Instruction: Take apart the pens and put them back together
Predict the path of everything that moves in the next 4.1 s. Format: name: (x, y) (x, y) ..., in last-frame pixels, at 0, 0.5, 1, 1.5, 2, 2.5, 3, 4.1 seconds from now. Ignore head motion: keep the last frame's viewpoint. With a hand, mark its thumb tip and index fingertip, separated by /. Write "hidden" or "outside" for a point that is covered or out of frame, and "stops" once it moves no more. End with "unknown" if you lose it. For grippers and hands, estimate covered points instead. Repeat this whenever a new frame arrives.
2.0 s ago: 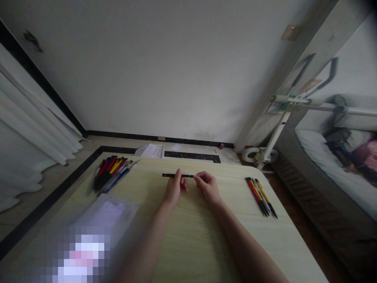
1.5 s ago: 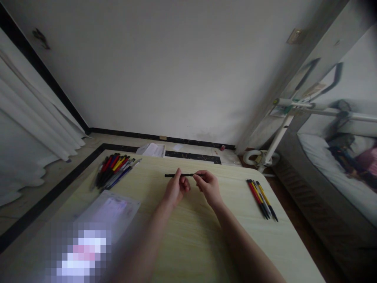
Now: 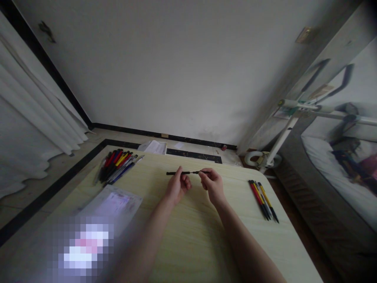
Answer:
black pen tip section: (199, 172) (200, 172) (200, 172) (201, 172) (202, 172) (203, 171) (205, 171) (209, 188)
right hand: (201, 174)/(202, 172) (202, 173)/(203, 172) (204, 172)/(204, 172) (205, 172)/(205, 171) (205, 172)/(206, 171) (207, 171)/(207, 171) (208, 171)/(209, 170) (209, 184)/(211, 188)

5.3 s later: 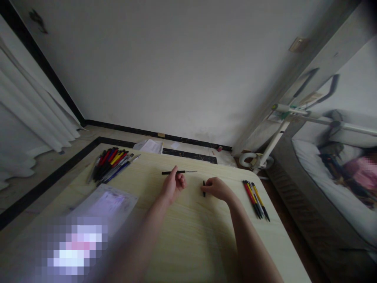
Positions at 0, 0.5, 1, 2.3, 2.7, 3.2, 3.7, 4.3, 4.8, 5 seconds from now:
right hand: (203, 189)/(207, 192) (203, 188)/(206, 191) (203, 188)/(206, 190) (205, 174)/(203, 175) (203, 171)/(202, 169) (198, 173)/(198, 171) stops

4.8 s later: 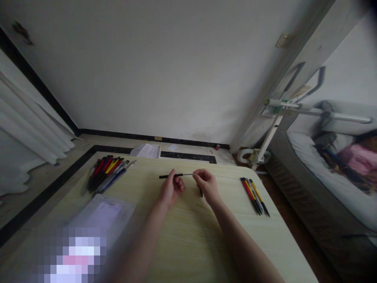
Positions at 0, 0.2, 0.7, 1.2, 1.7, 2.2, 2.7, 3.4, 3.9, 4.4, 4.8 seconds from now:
left hand: (176, 171)/(176, 182) (175, 171)/(176, 181) (176, 171)/(176, 181) (175, 171)/(176, 182) (175, 171)/(176, 182) (175, 172)/(176, 182) (175, 172)/(176, 182) (175, 172)/(176, 182) (174, 172)/(178, 178) (175, 172)/(183, 174) (175, 172)/(183, 173)

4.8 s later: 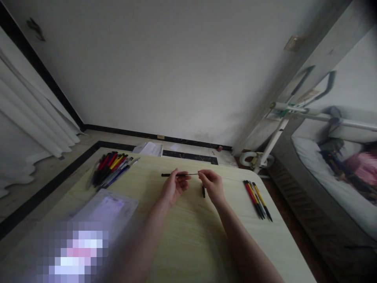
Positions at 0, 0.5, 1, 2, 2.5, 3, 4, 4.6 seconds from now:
right hand: (200, 174)/(199, 174) (200, 174)/(198, 174) (201, 174)/(199, 174) (201, 174)/(200, 174) (202, 173)/(200, 174) (203, 173)/(202, 173) (206, 172)/(204, 173) (211, 170)/(209, 172)

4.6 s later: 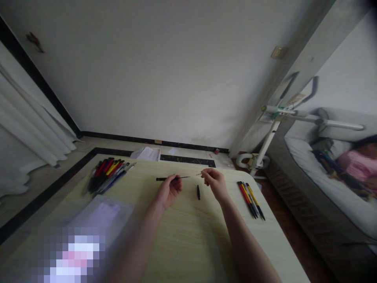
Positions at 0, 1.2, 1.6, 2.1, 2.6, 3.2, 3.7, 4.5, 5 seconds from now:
small metal pen spring: (199, 175) (195, 181) (195, 185) (194, 190) stops
right hand: (204, 173)/(203, 174) (199, 178)/(197, 180) (198, 182)/(196, 184) (197, 188)/(196, 191) (196, 189)/(194, 190) (196, 188)/(194, 189) (196, 186)/(194, 187) (189, 182)/(188, 180) (187, 181)/(187, 180)

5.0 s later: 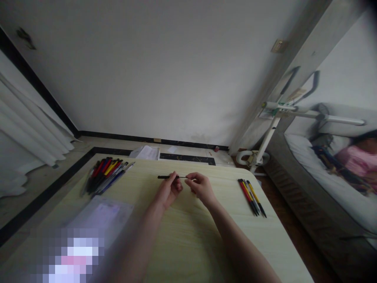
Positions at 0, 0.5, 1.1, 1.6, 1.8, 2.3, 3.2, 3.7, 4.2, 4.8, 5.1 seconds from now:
thin ink refill: (183, 177) (184, 177) (184, 177) (185, 176) (185, 175) (186, 175) (188, 173) (190, 173) (192, 173) stops
right hand: (187, 180)/(187, 179) (187, 180)/(187, 178) (188, 178)/(189, 178) (190, 176)/(192, 176) (191, 176)/(193, 176) (194, 175)/(195, 174) (199, 173)/(198, 172) (200, 172)/(200, 171) (202, 170)/(202, 171) stops

